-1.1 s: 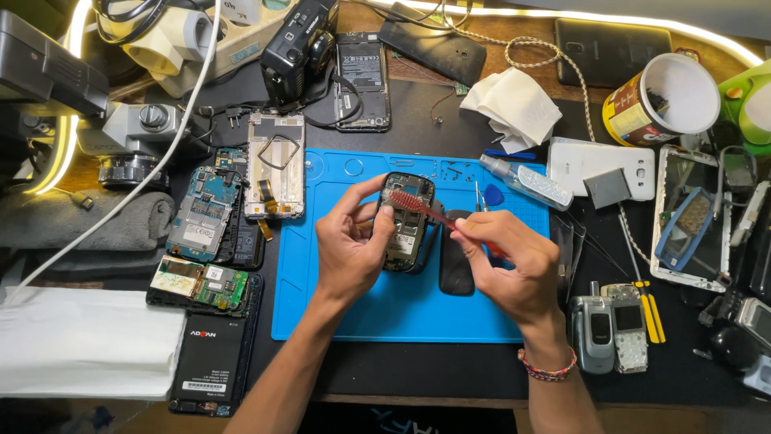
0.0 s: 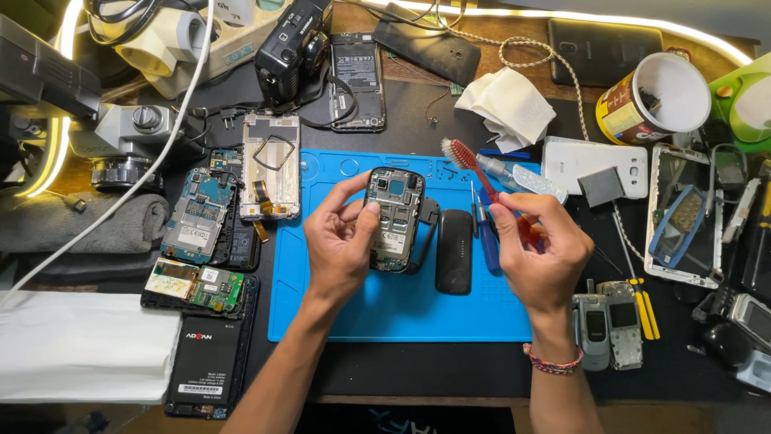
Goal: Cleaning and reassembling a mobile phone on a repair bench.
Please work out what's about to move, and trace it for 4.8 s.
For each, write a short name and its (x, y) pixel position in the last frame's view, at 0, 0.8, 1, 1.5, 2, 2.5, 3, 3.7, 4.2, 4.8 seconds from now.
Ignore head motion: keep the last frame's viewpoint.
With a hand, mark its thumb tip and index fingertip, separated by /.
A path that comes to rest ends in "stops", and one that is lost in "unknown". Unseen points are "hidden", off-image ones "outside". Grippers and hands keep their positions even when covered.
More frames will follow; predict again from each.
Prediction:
opened mobile phone with exposed board: (393, 219) (423, 221) (406, 212) (379, 214) (383, 212) (412, 229) (423, 233) (420, 230) (428, 240) (433, 248)
red toothbrush: (494, 195) (508, 209) (509, 216) stops
black plastic phone midframe: (422, 231) (422, 231) (422, 231) (414, 232) (442, 218) (450, 218) (424, 231) (421, 229) (429, 239) (433, 247)
left hand: (373, 206)/(378, 177) (418, 213)/(415, 186) (399, 204)/(393, 179) (364, 201)/(361, 179) (358, 203)/(367, 181) (389, 216)/(403, 196) (394, 214)/(413, 197) (400, 217)/(412, 196) (408, 229)/(421, 203) (426, 235)/(430, 217)
right hand: (496, 199)/(502, 199) (507, 218)/(510, 206) (482, 214)/(484, 201) (401, 268)/(423, 198) (421, 255)/(457, 188) (430, 261)/(459, 199) (413, 274)/(427, 212) (415, 269)/(429, 203) (453, 225)/(463, 188) (452, 233)/(454, 208)

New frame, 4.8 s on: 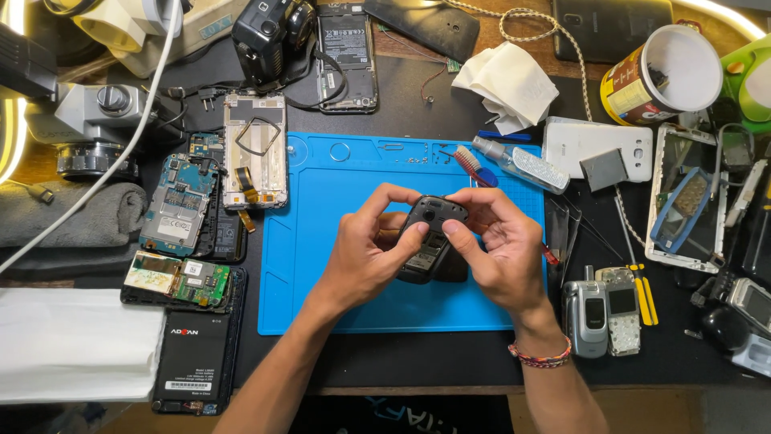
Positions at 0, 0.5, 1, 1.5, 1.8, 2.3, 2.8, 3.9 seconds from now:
opened mobile phone with exposed board: (428, 240) (428, 245) (423, 235) (407, 211) (404, 214) (418, 199) (432, 205) (414, 249)
black plastic phone midframe: (428, 239) (428, 244) (423, 234) (407, 210) (404, 212) (418, 198) (432, 204) (414, 248)
left hand: (420, 227)/(424, 207) (422, 226)/(425, 212) (418, 213)/(409, 217) (393, 193)/(391, 194) (430, 220)/(398, 186) (401, 198)/(400, 227) (416, 215)/(398, 254) (427, 224)/(412, 229)
right hand: (448, 224)/(450, 197) (455, 217)/(448, 208) (461, 207)/(449, 201) (405, 250)/(405, 253) (401, 256)/(405, 254) (417, 234)/(418, 233) (448, 216)/(434, 227) (445, 214)/(427, 240)

